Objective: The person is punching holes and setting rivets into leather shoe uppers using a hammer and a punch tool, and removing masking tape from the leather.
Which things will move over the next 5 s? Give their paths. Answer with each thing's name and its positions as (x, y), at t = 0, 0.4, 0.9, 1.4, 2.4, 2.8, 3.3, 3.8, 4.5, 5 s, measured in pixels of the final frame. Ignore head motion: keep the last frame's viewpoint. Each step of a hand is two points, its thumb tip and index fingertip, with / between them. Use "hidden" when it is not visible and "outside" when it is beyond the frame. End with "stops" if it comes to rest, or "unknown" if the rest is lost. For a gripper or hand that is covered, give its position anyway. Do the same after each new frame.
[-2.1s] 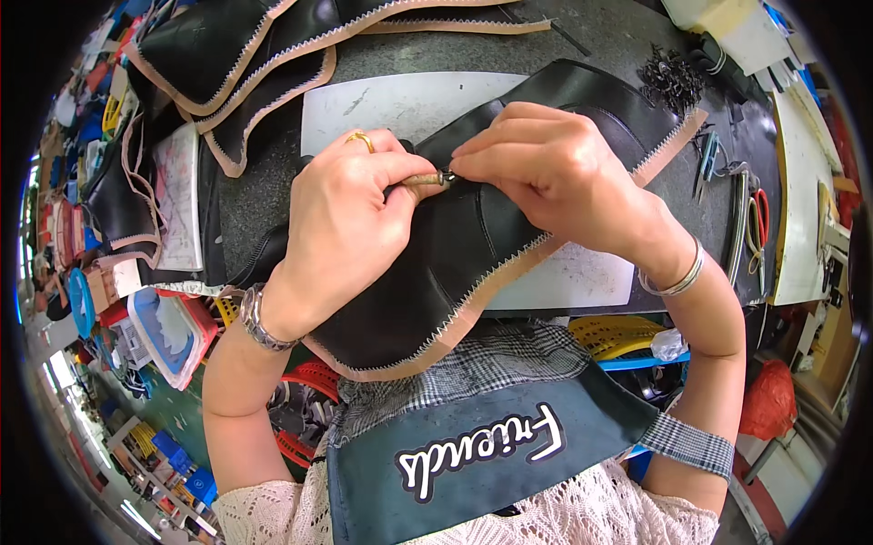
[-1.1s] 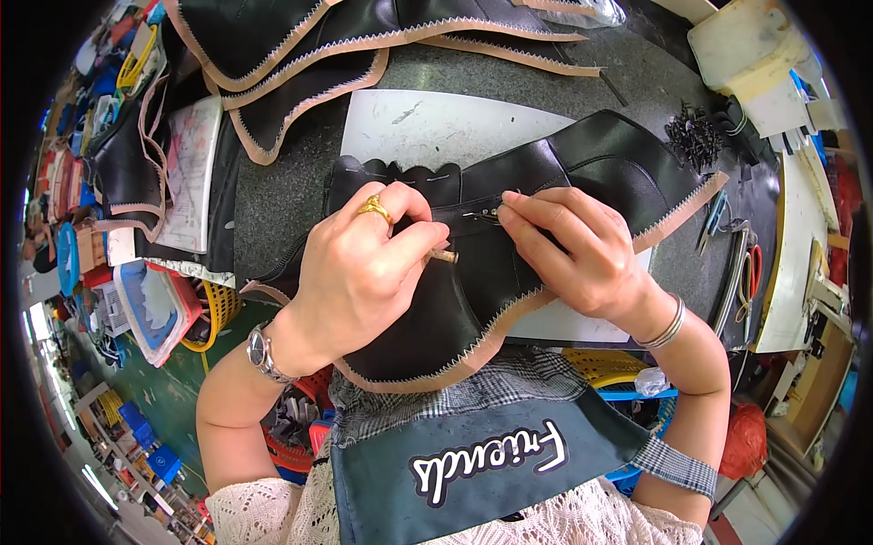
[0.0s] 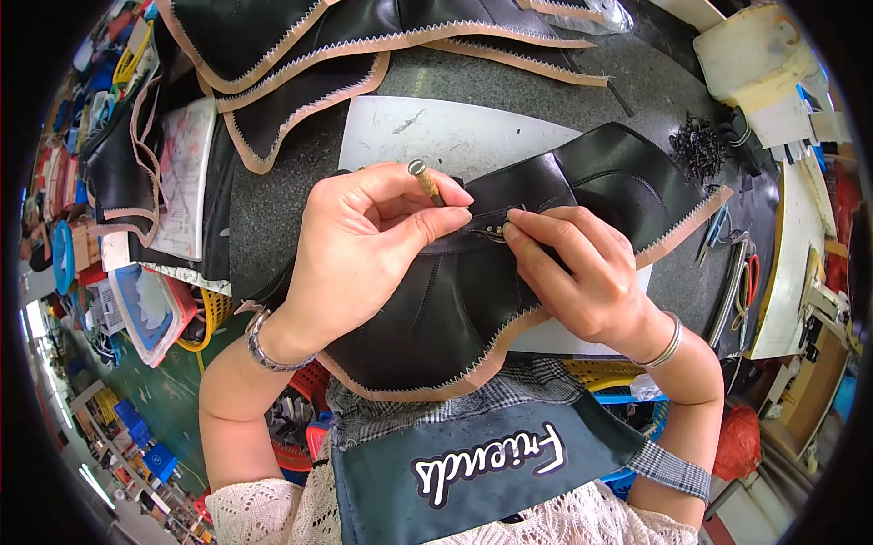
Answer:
small metal punch tool: (427, 184) (434, 181) (442, 196) (464, 194) (461, 178) (468, 187) (469, 166) (524, 201) (487, 169) (480, 185)
steel hammer: (730, 286) (730, 286) (738, 272) (743, 264) (738, 226) (642, 254) (619, 272) (663, 248) (643, 257) (425, 256)
black leather shoe upper with tan edge: (245, 33) (245, 33) (245, 33) (245, 33) (245, 33) (245, 33) (245, 33) (245, 33) (245, 33) outside
left hand: (452, 218)/(460, 204) (462, 212)/(468, 200) (462, 222)/(472, 210) (469, 220)/(475, 209) (474, 214)/(479, 207) (474, 211)/(472, 209) (492, 193)/(496, 192) (512, 212)/(515, 206) (511, 189)/(491, 198) outside
right hand: (538, 271)/(527, 229) (537, 261)/(530, 227) (723, 163)/(728, 158) (738, 273)/(743, 267) (693, 283)/(716, 263) (653, 327)/(666, 303) (621, 320)/(626, 285) (675, 290)/(695, 254) (654, 319)/(666, 289) (514, 251)/(490, 226)

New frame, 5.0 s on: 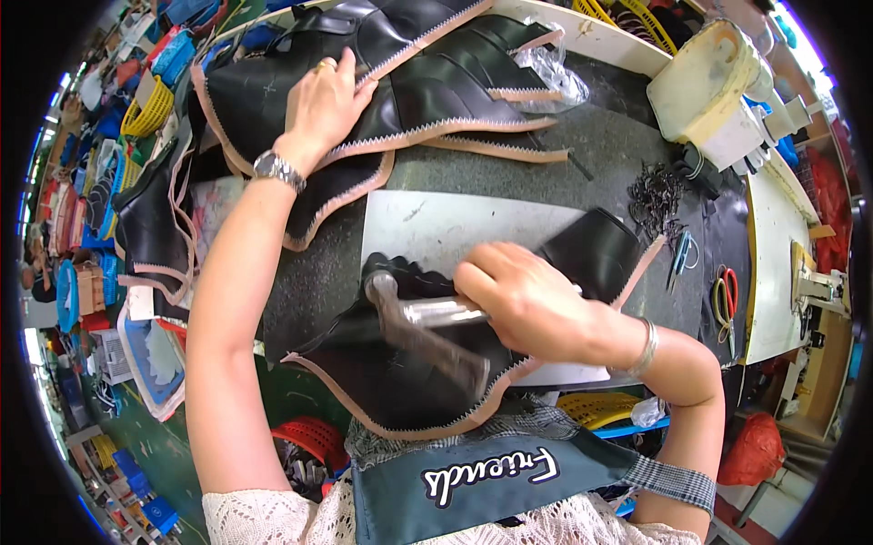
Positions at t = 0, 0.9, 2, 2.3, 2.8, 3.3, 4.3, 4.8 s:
small metal punch tool: (461, 262) (449, 297) (405, 228) (449, 239) (427, 234) (352, 234) (369, 236) (376, 236)
steel hammer: (426, 320) (606, 221) (566, 263) (571, 229) (670, 140) (504, 277) (525, 253) (505, 268)
black leather shoe upper with tan edge: (464, 334) (559, 98) stops
black leather shoe upper with tan edge: (300, 75) (448, 288) (432, 301) stops
left hand: (373, 85)/(347, 54) (416, 311)/(441, 290) (430, 243)/(434, 240) (431, 253)/(436, 246) (426, 252)/(426, 250) (377, 238)/(376, 237) (391, 264)/(397, 257) (391, 256)/(394, 252)
right hand: (494, 308)/(473, 291) (588, 270)/(601, 226) (560, 308)/(566, 278) (589, 277)/(593, 240) (601, 245)/(625, 229) (524, 312)/(523, 283) (566, 295)/(547, 257) (523, 308)/(528, 280)

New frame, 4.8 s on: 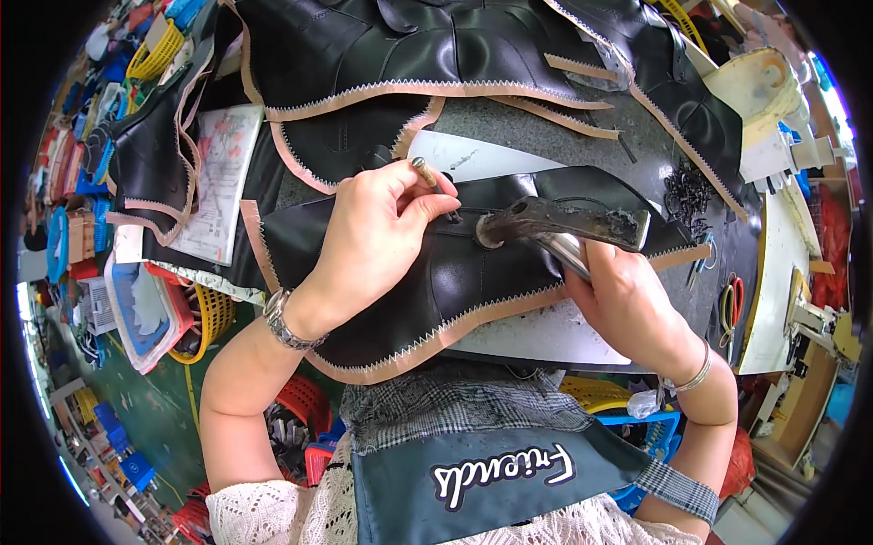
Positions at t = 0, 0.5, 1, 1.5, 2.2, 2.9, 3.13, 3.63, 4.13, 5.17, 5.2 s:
small metal punch tool: (428, 177) (479, 209) (265, 11) (397, 76) (445, 225) (406, 321) (412, 332) (412, 355) (431, 334) (448, 245) (460, 248)
steel hammer: (559, 234) (737, 151) (437, 181) (701, 42) (590, 285) (562, 285) (563, 286) (563, 288) (544, 286) (650, 209) (701, 195)
black leather shoe upper with tan edge: (457, 262) (457, 262) (457, 282) (664, 66) (679, 98) stops
black leather shoe upper with tan edge: (416, 44) (416, 44) (416, 44) (434, 39) (502, 284) (469, 287) (477, 289) (481, 291) (493, 273) (469, 294) (469, 294)
left hand: (442, 201)/(445, 198) (461, 220)/(467, 213) (298, 6)/(305, 29) (378, 78)/(411, 44) (421, 249)/(449, 182) (376, 288)/(385, 268) (383, 316)/(422, 275) (371, 317)/(415, 279) (401, 333)/(432, 283) (452, 258)/(453, 250) (449, 262)/(450, 254)
right hand: (570, 279)/(583, 251) (676, 227)/(692, 210) (472, 254)/(495, 206) (693, 71)/(717, 74) (589, 324)/(594, 280) (582, 313)/(573, 271) (583, 315)/(573, 271) (579, 315)/(571, 277) (577, 312)/(561, 274) (623, 286)/(643, 244) (650, 270)/(679, 227)

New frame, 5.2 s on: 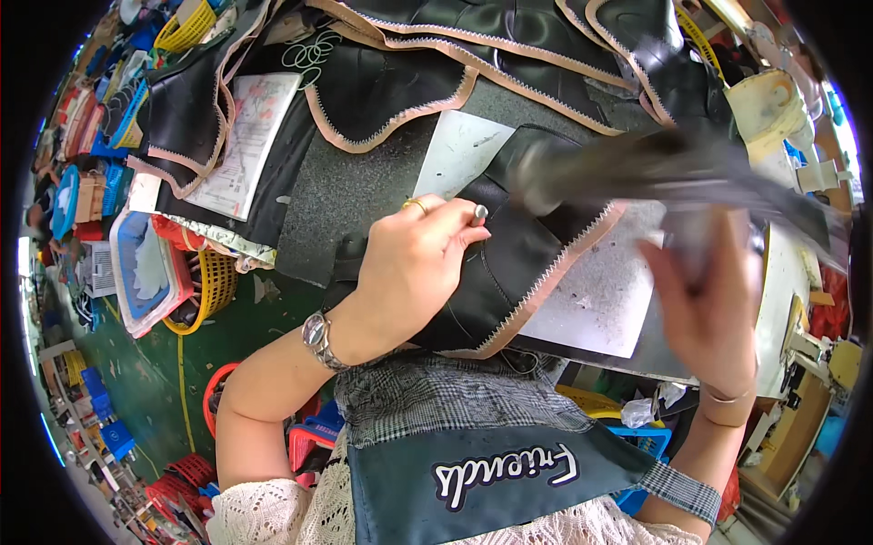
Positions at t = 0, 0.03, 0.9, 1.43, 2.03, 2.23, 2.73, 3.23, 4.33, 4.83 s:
small metal punch tool: (479, 214) (490, 219) (475, 205) (410, 220) (461, 218) (478, 234) (438, 205) hidden (470, 33) (478, 21)
steel hammer: (675, 191) (721, 176) (619, 213) (559, 263) (663, 175) (656, 197) (636, 223) (608, 240) (715, 76) (810, 141)
black leather shoe upper with tan edge: (491, 256) (491, 256) (491, 256) (491, 256) (491, 256) (491, 256) (491, 256) (491, 256) (680, 78) (692, 88)
black leather shoe upper with tan edge: (471, 16) (471, 16) (471, 16) (471, 16) (471, 16) (471, 16) (471, 16) (471, 16) (509, 15) (515, 12)
left hand: (481, 228)/(484, 218) (476, 232)/(480, 222) (477, 215)/(480, 216) (436, 227)/(434, 226) (456, 237)/(457, 229) (470, 254)/(464, 239) (452, 228)/(453, 226) (468, 256)/(471, 244) (470, 46)/(478, 21) (482, 30)/(486, 10)
right hand: (646, 263)/(667, 223) (674, 243)/(702, 205) (644, 267)/(638, 222) (591, 302)/(577, 267) (639, 240)/(665, 206) (689, 231)/(709, 197) (636, 290)/(637, 228) (650, 312)/(638, 262) (705, 93)/(725, 89) (788, 139)/(784, 147)

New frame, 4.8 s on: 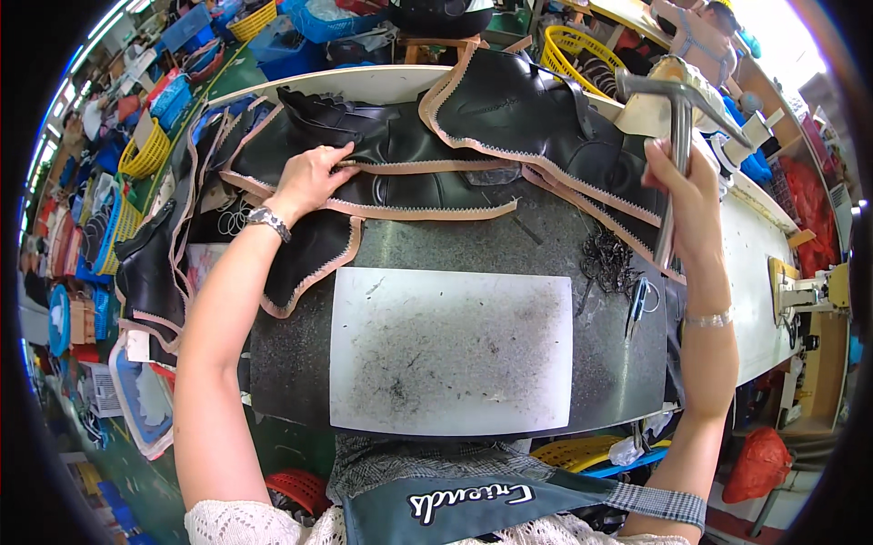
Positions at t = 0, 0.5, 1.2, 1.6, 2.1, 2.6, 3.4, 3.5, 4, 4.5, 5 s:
small metal punch tool: (346, 162) (424, 390) (387, 320) (378, 325) (394, 329) (387, 317) (355, 342) (352, 339) (375, 340) (357, 334) (380, 346)
steel hammer: (681, 123) (689, 230) (489, 360) (490, 361) (524, 300) (526, 307) (470, 349) (471, 349) (477, 338) (496, 322) (470, 325)
black leather shoe upper with tan edge: (375, 139) (389, 339) (414, 378) stops
left hand: (351, 171)/(351, 148) (385, 382)/(376, 376) (382, 353)/(388, 334) (392, 342)/(395, 335) (407, 344)/(399, 337) (399, 330)/(401, 329) (366, 351)/(371, 349) (370, 349)/(372, 349) (383, 353)/(378, 348) (373, 346)/(373, 346) (383, 356)/(378, 353)
right hand: (651, 141)/(655, 148) (640, 284)/(653, 270) (511, 379)/(502, 363) (506, 382)/(497, 361) (514, 356)/(530, 326) (527, 346)/(524, 307) (503, 378)/(481, 343) (501, 377)/(480, 343) (504, 369)/(487, 337) (503, 365)/(490, 324) (522, 360)/(500, 339)

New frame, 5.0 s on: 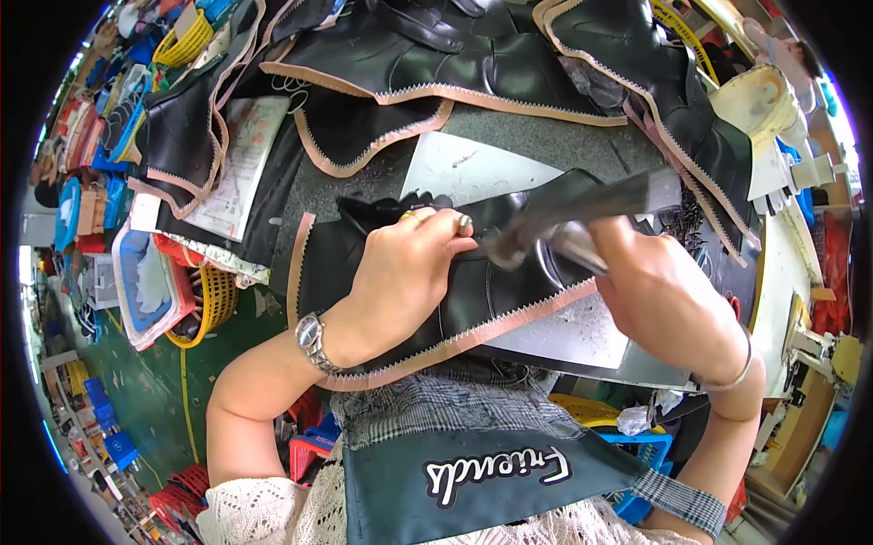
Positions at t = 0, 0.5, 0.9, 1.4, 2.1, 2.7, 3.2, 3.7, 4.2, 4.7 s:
small metal punch tool: (462, 225) (294, 19) (432, 78) (477, 301) (485, 262) (441, 208) (477, 225) (452, 194) (455, 206) (410, 221)
steel hammer: (576, 225) (421, 193) (712, 54) (762, 72) (586, 251) (557, 259) (658, 186) (632, 213) (578, 235) (544, 253)
black leather shoe upper with tan edge: (464, 279) (450, 291) (672, 71) (664, 85) stops
black leather shoe upper with tan edge: (436, 57) (436, 57) (461, 60) (430, 221) (492, 265) (466, 280) stops
left hand: (463, 238)/(458, 232) (312, 29)/(331, 38) (416, 105)/(444, 59) (439, 292)/(435, 251) (480, 298)/(485, 247) (458, 225)/(464, 219) (474, 240)/(475, 233) (465, 216)/(469, 221) (462, 224)/(470, 216) (432, 238)/(431, 233)
right hand: (618, 279)/(608, 247) (453, 268)/(464, 208) (687, 83)/(713, 81) (728, 80)/(737, 93) (578, 286)/(595, 245) (563, 286)/(567, 261) (615, 247)/(639, 208) (624, 259)/(631, 215) (601, 277)/(594, 247) (564, 288)/(559, 267)

